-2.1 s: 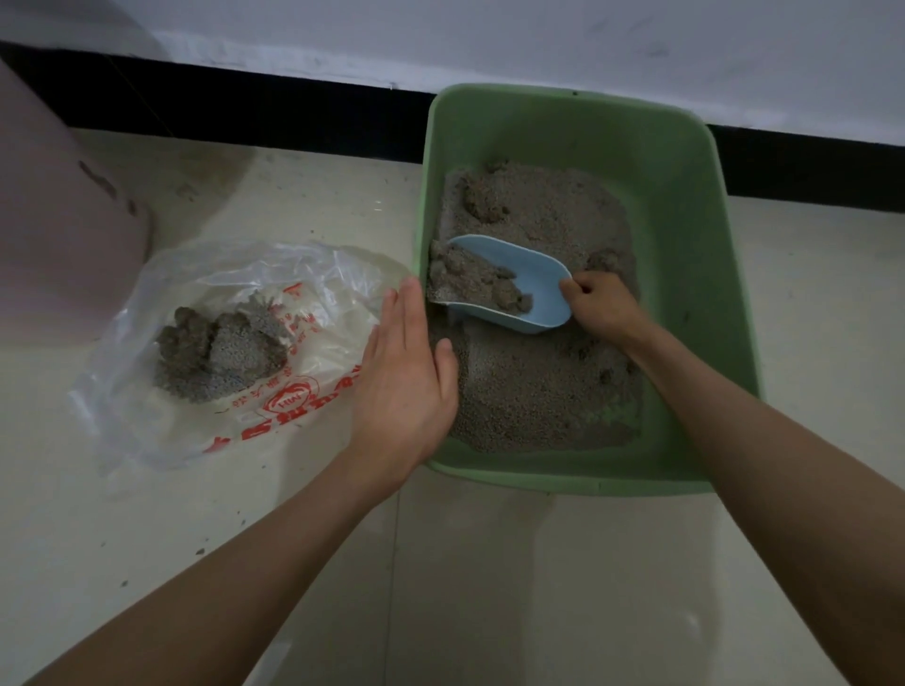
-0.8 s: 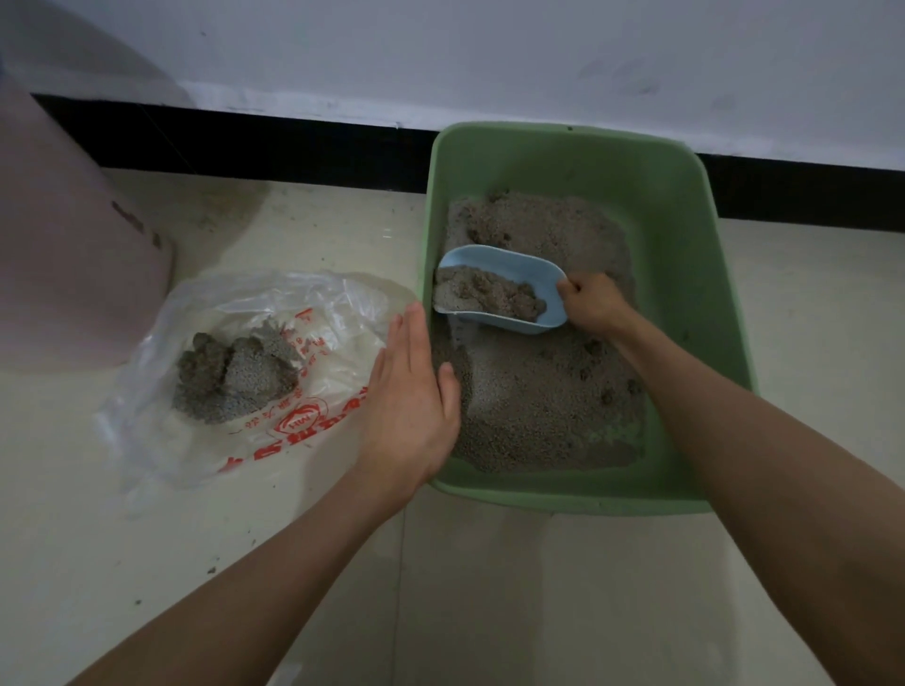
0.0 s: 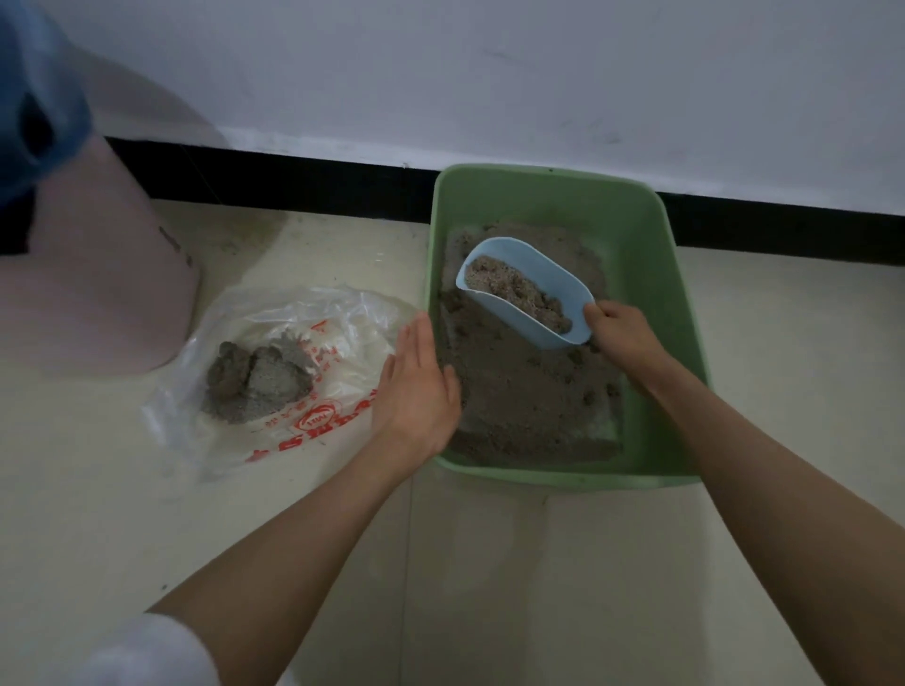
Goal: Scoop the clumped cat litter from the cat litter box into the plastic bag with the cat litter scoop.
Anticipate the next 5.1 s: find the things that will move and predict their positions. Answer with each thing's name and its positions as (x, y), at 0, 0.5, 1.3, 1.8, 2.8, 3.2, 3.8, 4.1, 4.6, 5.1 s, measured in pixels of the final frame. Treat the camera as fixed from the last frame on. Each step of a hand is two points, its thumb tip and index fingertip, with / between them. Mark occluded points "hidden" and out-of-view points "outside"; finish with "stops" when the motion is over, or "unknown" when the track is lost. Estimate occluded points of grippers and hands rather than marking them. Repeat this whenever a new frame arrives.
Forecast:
light blue litter scoop: (534, 294) (417, 327) (266, 345) (388, 296) (686, 431) (658, 424) (636, 379) (623, 387) (649, 397) (609, 367)
left hand: (448, 360)/(423, 309) (247, 419)/(239, 366) (137, 382)/(154, 382) (214, 393)/(217, 342) (511, 442)/(481, 380) (474, 422)/(450, 375) (453, 381)/(431, 332) (450, 385)/(430, 328) (446, 375)/(426, 314) (447, 375)/(427, 313)
right hand: (583, 304)/(576, 329) (482, 323)/(487, 370) (312, 331)/(310, 343) (447, 282)/(467, 345) (702, 423)/(724, 428) (686, 435)/(668, 429) (650, 392)/(639, 399) (653, 404)/(653, 414) (703, 405)/(707, 415) (661, 373)/(662, 379)

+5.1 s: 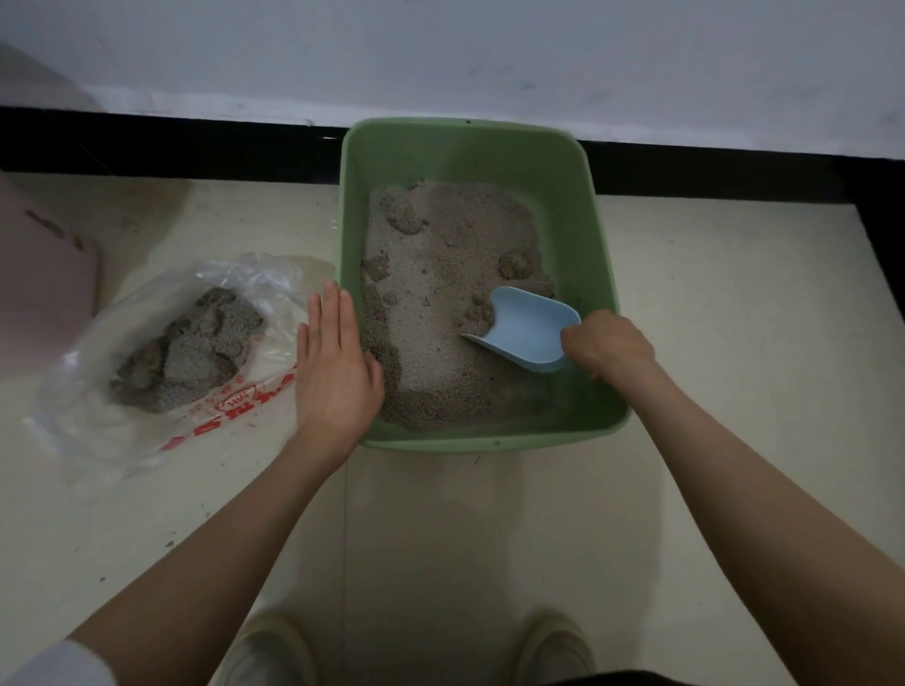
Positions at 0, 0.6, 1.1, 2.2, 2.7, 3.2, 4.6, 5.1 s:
light blue litter scoop: (532, 330) (464, 302) (483, 302) (471, 306) (431, 296) (429, 286) (440, 249) (461, 234)
right hand: (578, 333)/(583, 337) (503, 317)/(511, 319) (529, 330)/(526, 334) (526, 316)/(522, 329) (474, 297)/(480, 305) (479, 290)/(470, 300) (489, 254)/(486, 268) (516, 253)/(511, 282)

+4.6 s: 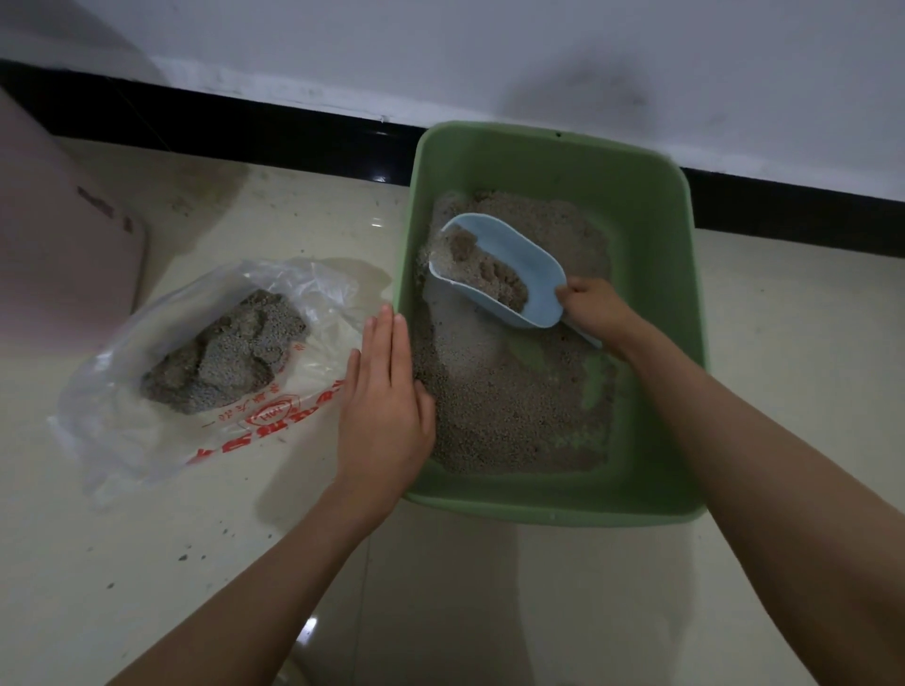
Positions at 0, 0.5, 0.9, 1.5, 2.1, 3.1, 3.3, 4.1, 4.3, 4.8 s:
light blue litter scoop: (506, 273) (538, 265) (447, 275) (227, 351) (437, 288) (608, 336) (613, 291) (603, 277) (542, 307) (490, 253)
left hand: (411, 383)/(393, 321) (418, 375)/(394, 312) (319, 398)/(305, 337) (50, 349)/(56, 350) (254, 382)/(240, 329) (422, 370)/(404, 307) (419, 369)/(398, 309) (416, 371)/(397, 314) stops
right hand: (562, 287)/(553, 300) (601, 296)/(588, 325) (515, 312)/(513, 345) (268, 331)/(278, 347) (491, 316)/(500, 351) (624, 349)/(609, 371) (624, 308)/(608, 327) (618, 325)/(599, 334) (583, 336)/(571, 357) (520, 275)/(515, 287)

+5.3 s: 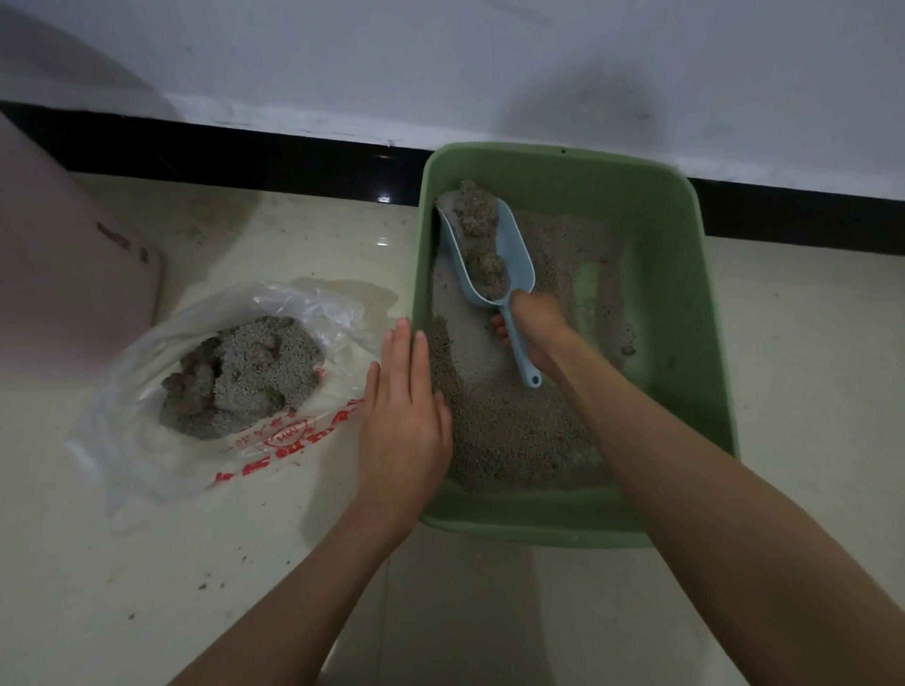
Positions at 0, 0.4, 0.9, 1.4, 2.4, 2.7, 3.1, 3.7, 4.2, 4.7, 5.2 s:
light blue litter scoop: (492, 257) (527, 261) (564, 277) (387, 348) (236, 375) (357, 328) (660, 425) (632, 357) (618, 284) (618, 277) (531, 303)
clear plastic bag with red print: (233, 389) (233, 389) (233, 389) (233, 389) (247, 394) (265, 390) (237, 393) stops
left hand: (431, 392)/(413, 339) (432, 391)/(412, 338) (433, 388)/(406, 322) (222, 438)/(200, 375) (91, 402)/(100, 399) (160, 401)/(166, 386) (456, 414)/(427, 346) (447, 360)/(422, 299) (440, 357)/(418, 305) (439, 353)/(418, 299) (426, 347)/(399, 294)
right hand: (515, 302)/(502, 311) (546, 315)/(528, 322) (604, 332)/(585, 351) (465, 370)/(458, 408) (281, 361)/(297, 339) (422, 357)/(441, 381) (668, 447)/(656, 474) (629, 389)/(609, 381) (620, 314)/(602, 320) (619, 327)/(606, 327) (566, 331)/(554, 344)

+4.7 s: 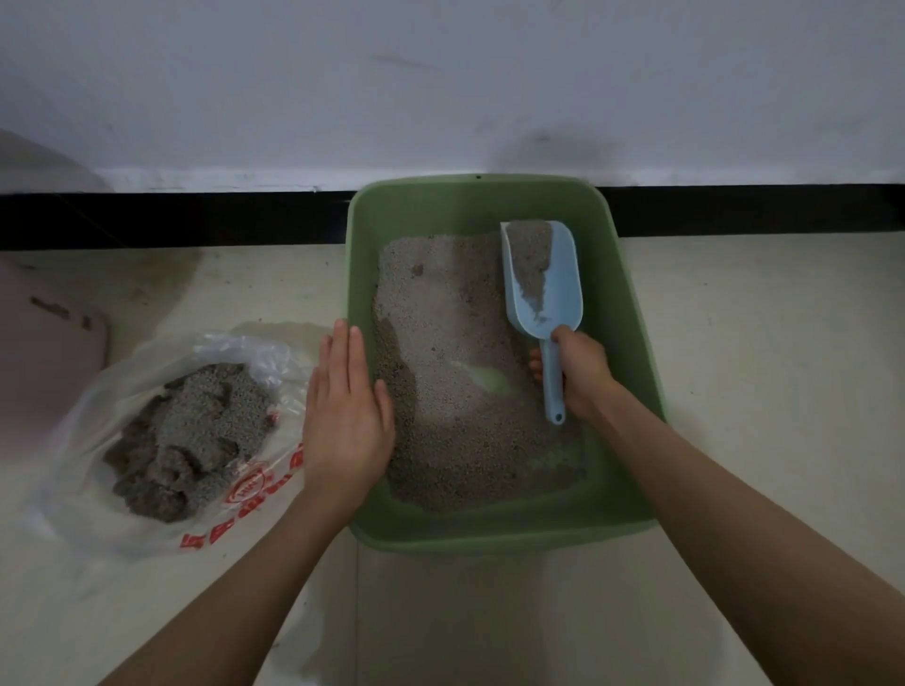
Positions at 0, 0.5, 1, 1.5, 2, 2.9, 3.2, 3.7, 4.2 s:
light blue litter scoop: (544, 286) (465, 321) (425, 290) (459, 294) (462, 309) (167, 438) (188, 405) (488, 405) (441, 414)
clear plastic bag with red print: (184, 446) (184, 446) (184, 446) (184, 446) (184, 446) (203, 444) (206, 442) (189, 444) (189, 444)
left hand: (377, 379)/(352, 330) (363, 375)/(332, 328) (364, 377)/(334, 329) (360, 376)/(333, 330) (348, 384)/(313, 338) (42, 487)/(51, 485) (51, 485)/(43, 465) (334, 436)/(322, 386) (346, 408)/(329, 364)
right hand: (553, 333)/(543, 334) (500, 343)/(493, 357) (448, 315)/(445, 329) (500, 334)/(488, 338) (520, 360)/(506, 376) (196, 422)/(216, 402) (239, 386)/(257, 369) (538, 390)/(560, 424) (481, 369)/(500, 384)

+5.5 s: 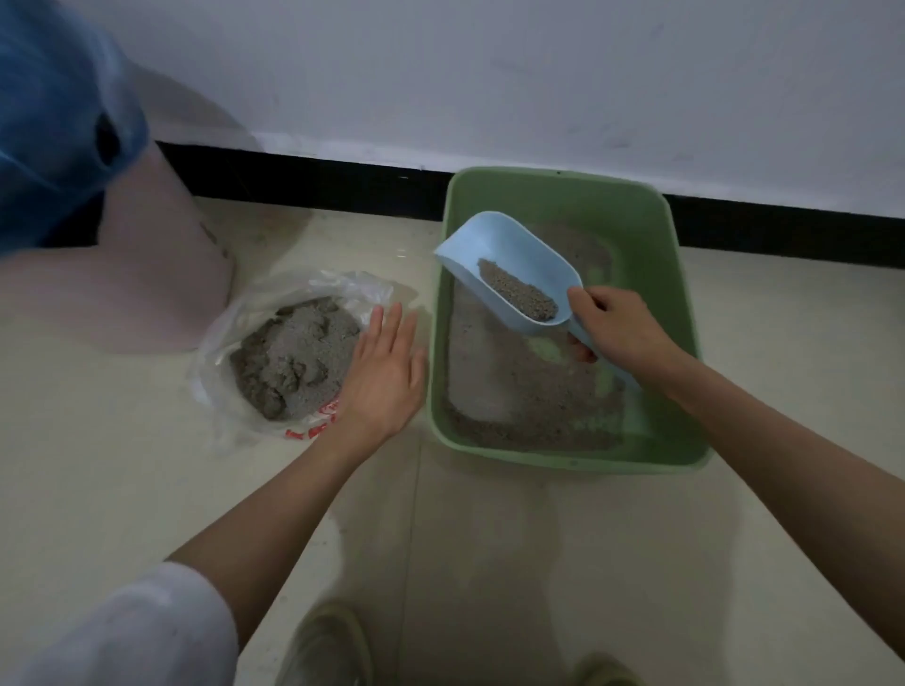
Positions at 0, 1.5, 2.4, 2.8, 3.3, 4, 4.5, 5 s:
light blue litter scoop: (516, 274) (537, 342) (519, 381) (612, 299) (515, 371) (547, 310) (505, 275) (556, 246)
left hand: (417, 345)/(406, 305) (446, 374)/(424, 330) (435, 387)/(420, 331) stops
right hand: (570, 289)/(568, 322) (574, 359)/(594, 337) (572, 365)/(572, 356) (666, 265)/(671, 265) (571, 334)/(569, 327) (605, 298)/(614, 292) (568, 272)/(556, 271) (621, 260)/(618, 259)

